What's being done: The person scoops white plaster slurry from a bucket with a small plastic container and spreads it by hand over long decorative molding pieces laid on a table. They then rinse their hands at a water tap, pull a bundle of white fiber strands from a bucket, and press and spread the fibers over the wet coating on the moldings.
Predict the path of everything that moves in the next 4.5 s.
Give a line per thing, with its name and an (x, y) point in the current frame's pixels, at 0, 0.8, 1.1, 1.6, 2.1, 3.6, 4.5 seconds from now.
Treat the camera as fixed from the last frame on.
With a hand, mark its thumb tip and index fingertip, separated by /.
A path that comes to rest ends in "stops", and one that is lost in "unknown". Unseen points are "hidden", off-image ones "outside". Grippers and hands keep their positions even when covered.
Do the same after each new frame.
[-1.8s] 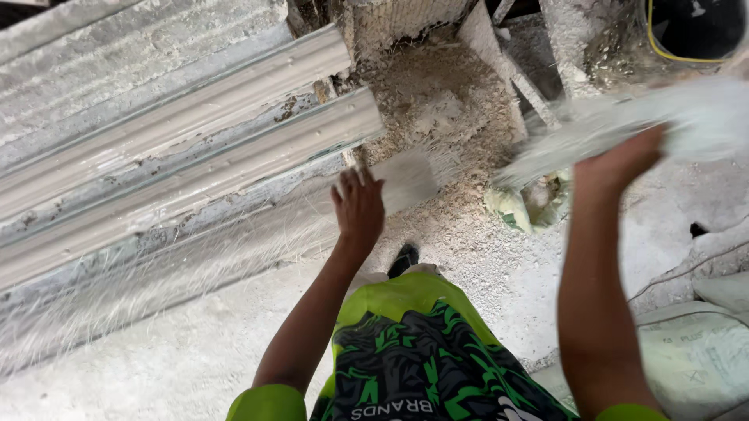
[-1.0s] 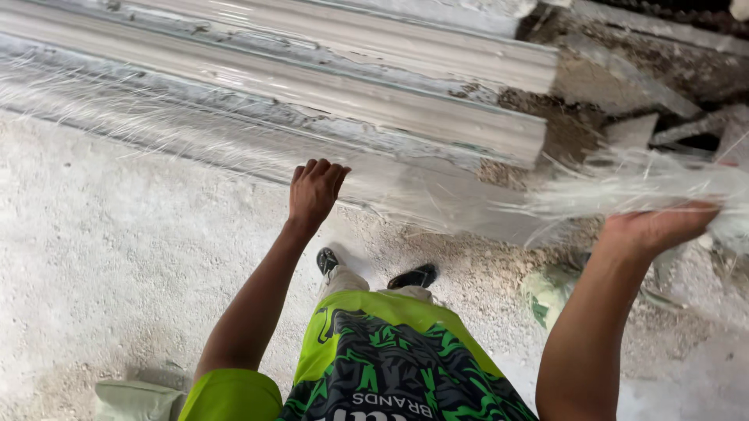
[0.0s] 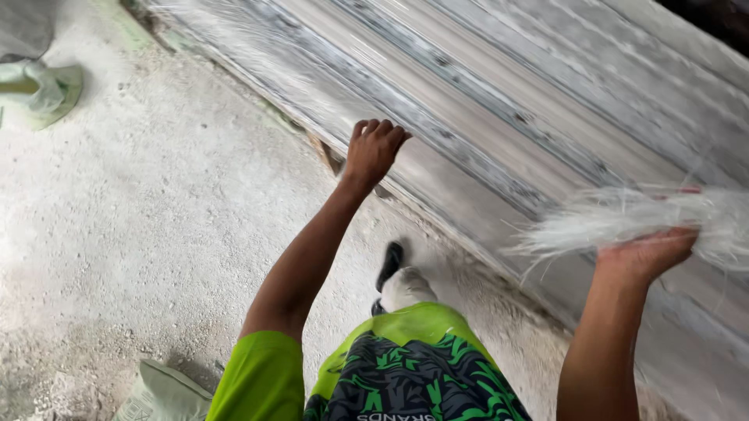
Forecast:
bundle of white fiber strands: (650, 216) outside outside outside outside outside outside
left hand: (406, 134)/(396, 135) outside outside outside outside outside outside
right hand: (698, 208)/(684, 193) outside outside outside outside outside outside

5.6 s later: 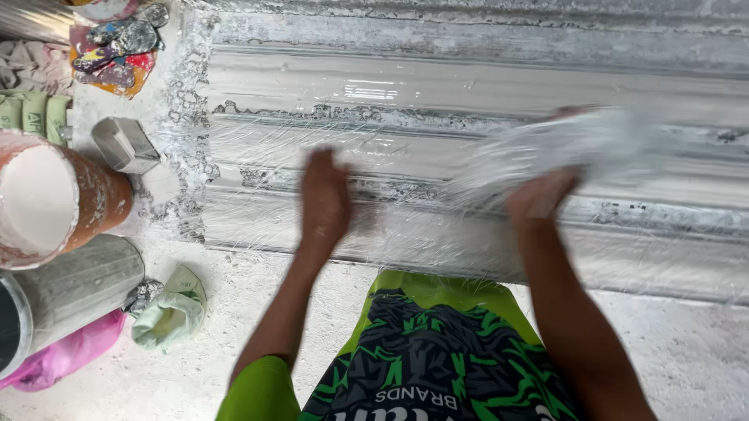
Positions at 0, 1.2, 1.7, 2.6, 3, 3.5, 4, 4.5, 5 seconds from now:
bundle of white fiber strands: (556, 146) (651, 183) (719, 178) (668, 165) (738, 161) outside outside outside outside
left hand: (354, 173)/(344, 156) (409, 181)/(400, 161) (397, 168)/(388, 153) (572, 213)/(573, 210) (533, 188)/(518, 171) (530, 188)/(528, 168) (570, 184)/(560, 174) (624, 194)/(630, 191) (719, 211)/(711, 211)
right hand: (583, 145)/(562, 119) (680, 210)/(659, 168) outside/(728, 169) (718, 164)/(678, 133) (747, 167)/(714, 138) outside outside outside outside

